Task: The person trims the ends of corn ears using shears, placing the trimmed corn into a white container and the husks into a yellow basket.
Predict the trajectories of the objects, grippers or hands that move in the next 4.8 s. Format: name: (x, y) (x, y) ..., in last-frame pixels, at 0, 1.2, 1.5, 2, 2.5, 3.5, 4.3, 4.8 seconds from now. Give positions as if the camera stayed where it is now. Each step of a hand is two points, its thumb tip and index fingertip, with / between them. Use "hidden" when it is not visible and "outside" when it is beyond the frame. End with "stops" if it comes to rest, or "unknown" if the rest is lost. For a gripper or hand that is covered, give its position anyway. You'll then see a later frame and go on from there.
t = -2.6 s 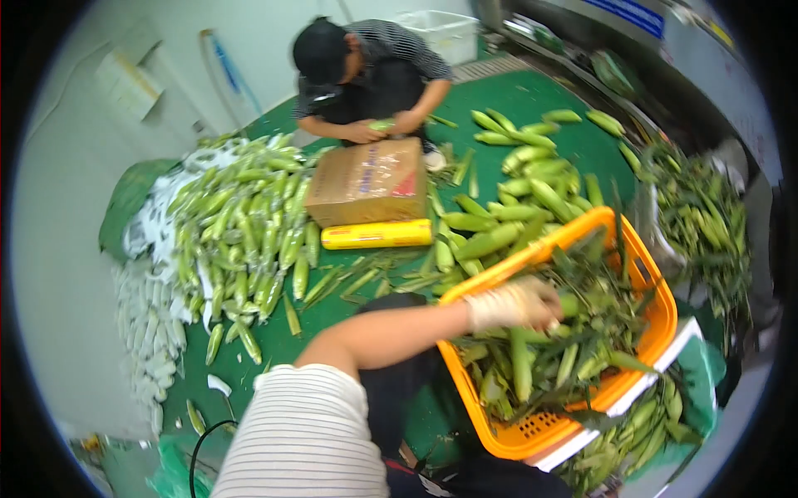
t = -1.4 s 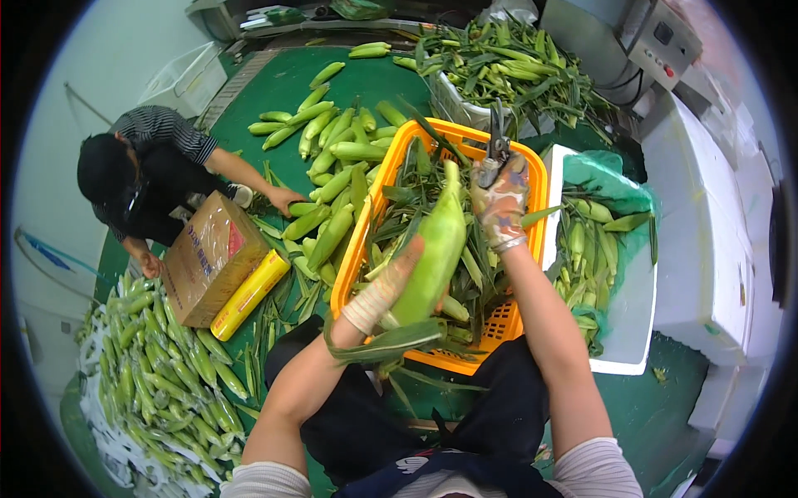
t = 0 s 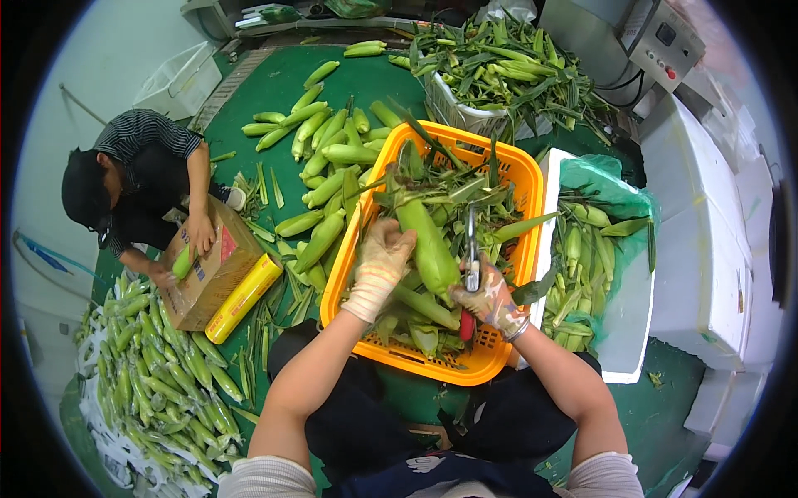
red-handled shears: (471, 268) (465, 246) (485, 211) (440, 302) (483, 238) (444, 250) (607, 268) (611, 290)
green corn ear: (426, 247) (433, 276) (417, 273) (387, 236) (359, 280) (387, 295) (265, 191) (278, 162)
left hand: (410, 236)/(394, 229) (447, 280)/(439, 251) (440, 293)/(422, 245) (392, 261)/(368, 228) (367, 272)/(363, 250) (387, 234)/(414, 262) (237, 156)/(233, 153) (251, 115)/(252, 118)
right hand: (449, 292)/(466, 264) (435, 254)/(451, 241) (462, 221)/(483, 210) (424, 324)/(430, 311) (461, 255)/(471, 262) (433, 263)/(438, 258) (595, 275)/(600, 277) (605, 295)/(614, 297)

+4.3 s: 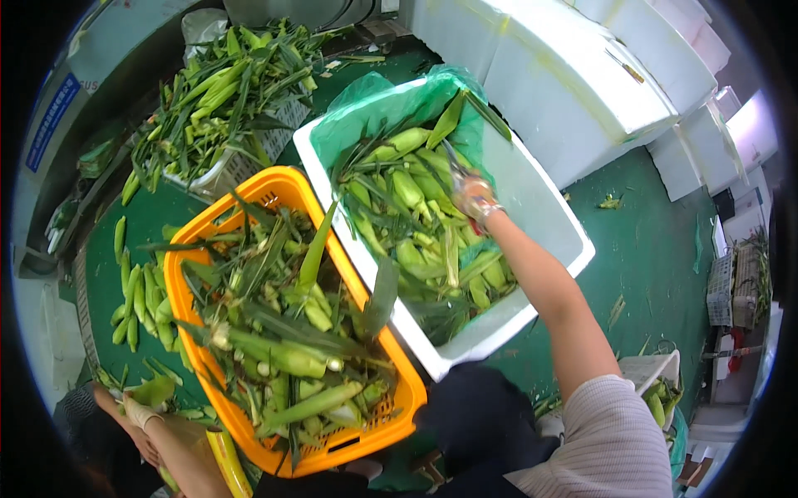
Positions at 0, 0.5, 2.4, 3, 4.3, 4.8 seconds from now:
red-handled shears: (459, 177) (484, 189) (279, 361) (271, 384) (723, 327) (530, 240)
green corn ear: (152, 392) (139, 358) hidden hidden hidden hidden
green corn ear: hidden hidden (199, 386) (233, 419) (685, 333) hidden
left hand: (113, 390)/(110, 387) (92, 348)/(96, 346) (220, 425)/(191, 397) (215, 430)/(204, 402) (285, 399)/(276, 380) (325, 393)/(319, 380)
right hand: (452, 195)/(460, 191) (483, 200)/(495, 190) (274, 400)/(278, 345) (277, 435)/(258, 371) (716, 329)/(735, 315) (533, 253)/(534, 245)

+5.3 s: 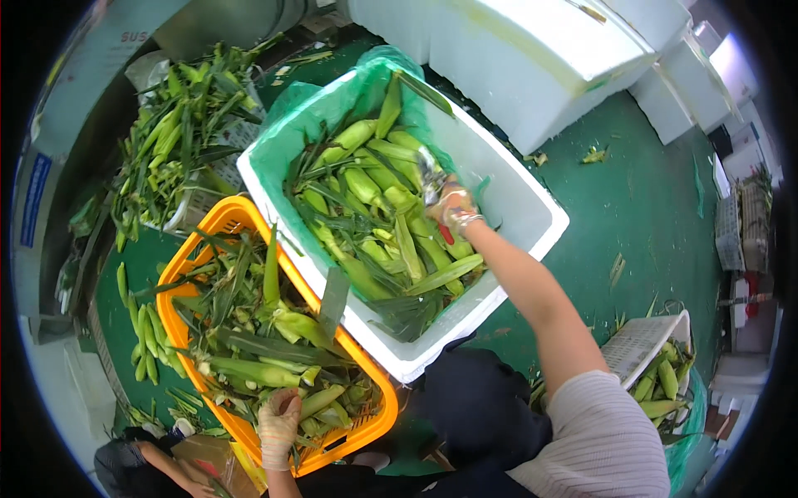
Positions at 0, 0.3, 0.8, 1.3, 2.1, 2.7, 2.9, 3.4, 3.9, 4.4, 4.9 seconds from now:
red-handled shears: (433, 187) (411, 170) (276, 364) (247, 390) (246, 400) (271, 405) (258, 386) (268, 418) (231, 391) (225, 383) (188, 312)
green corn ear: (446, 230) (313, 214) (194, 367) (185, 380) (227, 401) (235, 415) (248, 415) (233, 445) (250, 431) (252, 436) (244, 449)
left hand: (299, 402)/(295, 394) (288, 370)/(301, 359) (161, 394)/(166, 389) (172, 422)/(158, 408) (152, 390)/(175, 369) (225, 415)/(205, 390) (258, 424)/(231, 393) (208, 457)/(228, 417) (219, 422)/(229, 406) (206, 431)/(219, 410) (189, 450)/(195, 417)
right hand: (430, 211)/(450, 185) (359, 225)/(383, 147) (281, 402)/(284, 355) (246, 421)/(253, 394) (244, 440)/(241, 399) (277, 443)/(269, 380) (265, 424)/(268, 388) (280, 453)/(257, 417) (217, 414)/(230, 393) (208, 398)/(216, 392) (190, 319)/(191, 298)

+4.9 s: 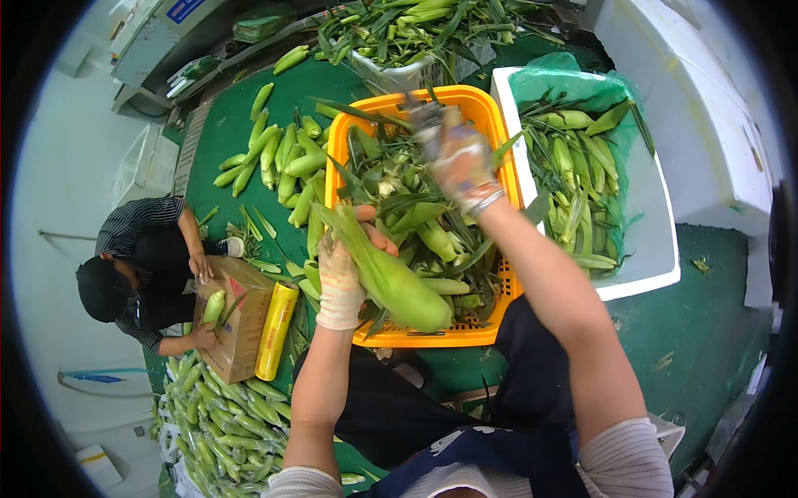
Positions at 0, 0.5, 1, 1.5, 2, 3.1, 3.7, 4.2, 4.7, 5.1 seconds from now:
red-handled shears: (430, 134) (628, 216) (608, 227) (589, 158) (429, 232) (456, 251) (442, 249) (438, 212) (419, 205) (417, 260)
green corn ear: (393, 280) (259, 189) hidden hidden hidden hidden hidden hidden hidden hidden
green corn ear: hidden hidden (594, 227) (544, 132) (357, 205) (405, 194) (367, 225) (365, 237) (368, 282) (351, 283)
left hand: (351, 240)/(370, 218) (224, 156)/(225, 158) (289, 136)/(287, 138) (463, 216)/(443, 175) (329, 212)/(349, 203) (373, 200)/(385, 187) (385, 236)/(357, 203) (376, 257)/(352, 218) (339, 243)/(397, 265) (315, 246)/(373, 269)
right hand: (427, 141)/(443, 127) (621, 214)/(631, 219) (594, 227)/(602, 209) (551, 184)/(563, 137) (419, 257)/(433, 201) (424, 275)/(429, 258) (426, 287)/(440, 235) (422, 242)/(435, 238) (402, 242)/(412, 232) (400, 302)/(402, 274)

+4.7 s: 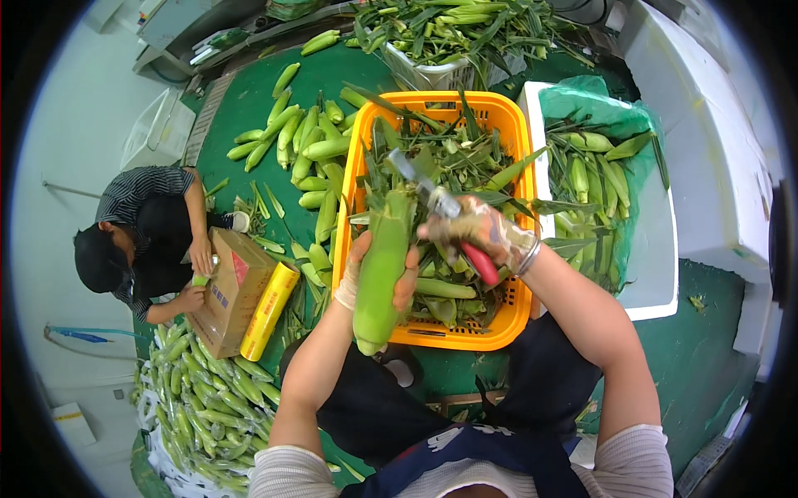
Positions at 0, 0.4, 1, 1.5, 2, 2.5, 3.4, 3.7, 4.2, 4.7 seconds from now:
red-handled shears: (444, 205) (435, 258) (565, 229) (640, 254) (613, 153) (598, 171) (552, 203) (477, 254) (458, 240) (451, 246)
green corn ear: (382, 274) (365, 273) (300, 173) (320, 175) hidden hidden hidden hidden hidden hidden
green corn ear: (590, 142) (590, 142) (590, 142) (590, 142) (588, 145) (572, 152) (472, 192) (360, 187) (359, 202) (421, 224)
left hand: (359, 231)/(413, 261) (335, 231)/(390, 262) (302, 173)/(291, 172) (430, 172)/(414, 140) (408, 165)/(405, 158) (492, 232)/(495, 202) (405, 139)/(426, 134) (287, 183)/(302, 175) (282, 185)/(297, 181) (431, 224)/(403, 196)
right hand: (424, 238)/(433, 230) (414, 297)/(417, 270) (543, 249)/(561, 228) (620, 256)/(633, 259) (608, 157)/(618, 145) (598, 178)/(610, 165) (539, 229)/(525, 228) (448, 281)/(478, 244) (446, 263)/(458, 250) (424, 276)/(438, 243)

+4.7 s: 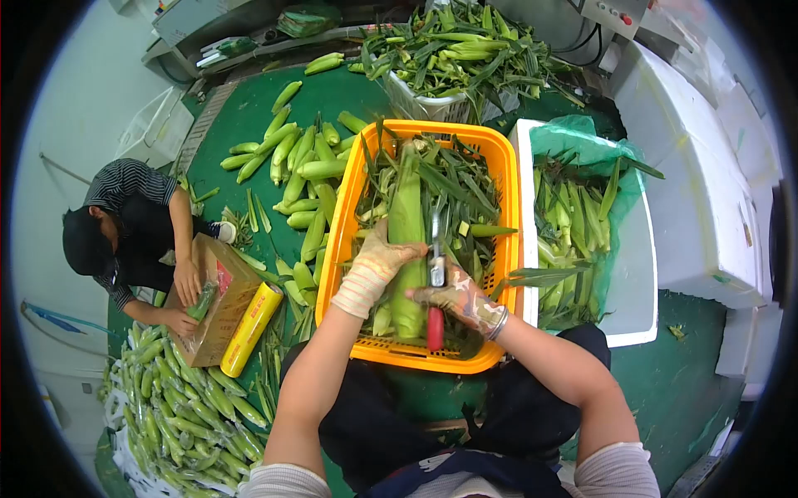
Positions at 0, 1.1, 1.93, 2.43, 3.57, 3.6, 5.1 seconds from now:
red-handled shears: (436, 270) (438, 283) (404, 253) (541, 204) (608, 234) (595, 239) (438, 263)
green corn ear: (408, 249) (366, 270) (391, 316) (362, 269) hidden hidden hidden
green corn ear: hidden hidden hidden hidden (527, 194) (510, 201) (373, 266)
left hand: (419, 248)/(393, 221) (344, 236)/(396, 260) (393, 258)/(414, 256) (356, 222)/(370, 220) (434, 207)/(447, 200) (444, 200)/(462, 191) (394, 279)/(387, 249)
right hand: (410, 297)/(424, 268) (423, 313)/(424, 298) (410, 267)/(428, 234) (538, 208)/(549, 208) (598, 249)/(582, 255) (589, 252)/(568, 258) (426, 291)/(436, 289)

